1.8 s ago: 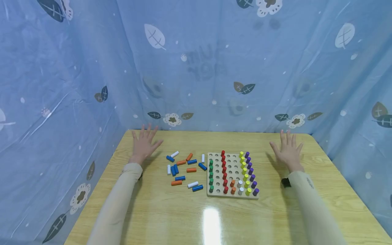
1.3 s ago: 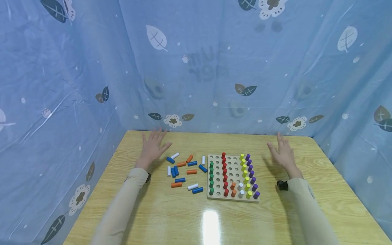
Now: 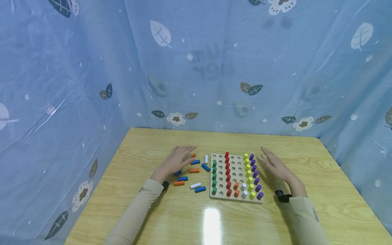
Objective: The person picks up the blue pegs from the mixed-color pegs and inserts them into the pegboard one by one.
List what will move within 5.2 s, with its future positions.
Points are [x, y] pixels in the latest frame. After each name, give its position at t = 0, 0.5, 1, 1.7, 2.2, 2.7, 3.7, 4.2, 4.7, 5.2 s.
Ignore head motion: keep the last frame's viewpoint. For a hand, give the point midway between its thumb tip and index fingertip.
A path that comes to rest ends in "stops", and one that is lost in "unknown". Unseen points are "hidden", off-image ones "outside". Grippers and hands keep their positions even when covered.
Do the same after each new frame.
blue wooden peg: [206, 167] [206, 167] [206, 167] [206, 167] [207, 168] [207, 167] [210, 157] [214, 154] [217, 152] [218, 152]
left hand: [196, 154] [205, 160] [209, 166] [210, 170] [209, 171] [210, 170] [212, 161] [216, 157] [219, 155] [221, 155]
right hand: [263, 153] [262, 161] [259, 166] [259, 171] stops

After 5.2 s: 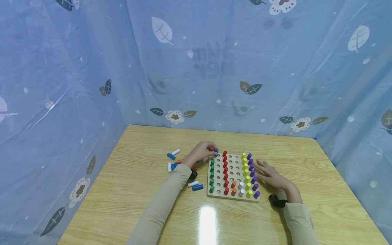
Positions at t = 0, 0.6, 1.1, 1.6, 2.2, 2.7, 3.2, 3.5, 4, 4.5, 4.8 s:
left hand: [219, 153] [221, 153] [221, 155] [219, 152] [216, 154] [211, 154] [206, 156] [204, 157] [200, 158] [198, 161] [198, 162]

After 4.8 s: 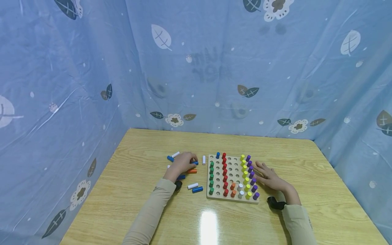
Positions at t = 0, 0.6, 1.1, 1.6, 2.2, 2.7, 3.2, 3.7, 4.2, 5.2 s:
blue wooden peg: [195, 163] [197, 160] [200, 156] [204, 153] [209, 152] [213, 152] [216, 154] [217, 157] stops
left hand: [198, 164] [200, 161] [203, 158] [207, 155] [212, 154] [216, 154] [218, 155] [220, 158] stops

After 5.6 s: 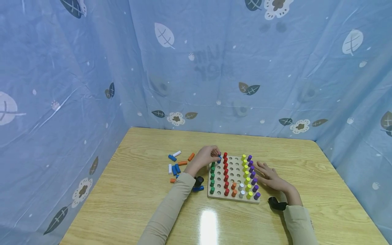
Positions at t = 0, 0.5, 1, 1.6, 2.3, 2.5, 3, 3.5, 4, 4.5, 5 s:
left hand: [221, 158] [218, 158] [216, 159] [213, 165] [210, 172] [209, 175] [207, 182] [205, 187] stops

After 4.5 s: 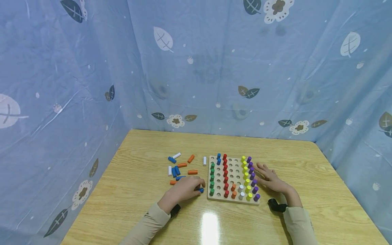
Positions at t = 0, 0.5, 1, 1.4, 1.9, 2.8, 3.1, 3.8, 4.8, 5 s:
blue wooden peg: [200, 191] [202, 188] [204, 180] [206, 175] [208, 168] [218, 162] [219, 162] [220, 162] stops
left hand: [204, 192] [206, 189] [208, 183] [209, 177] [211, 171] [220, 164] [221, 164] [223, 164] stops

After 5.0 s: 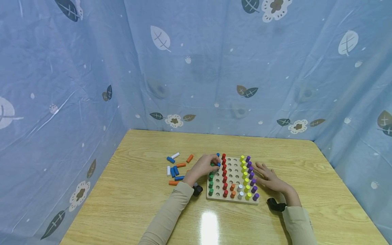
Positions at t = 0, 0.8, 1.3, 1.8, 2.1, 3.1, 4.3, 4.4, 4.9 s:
left hand: [221, 167] [220, 165] [217, 163] [210, 162] [205, 162] [186, 162] [176, 163] stops

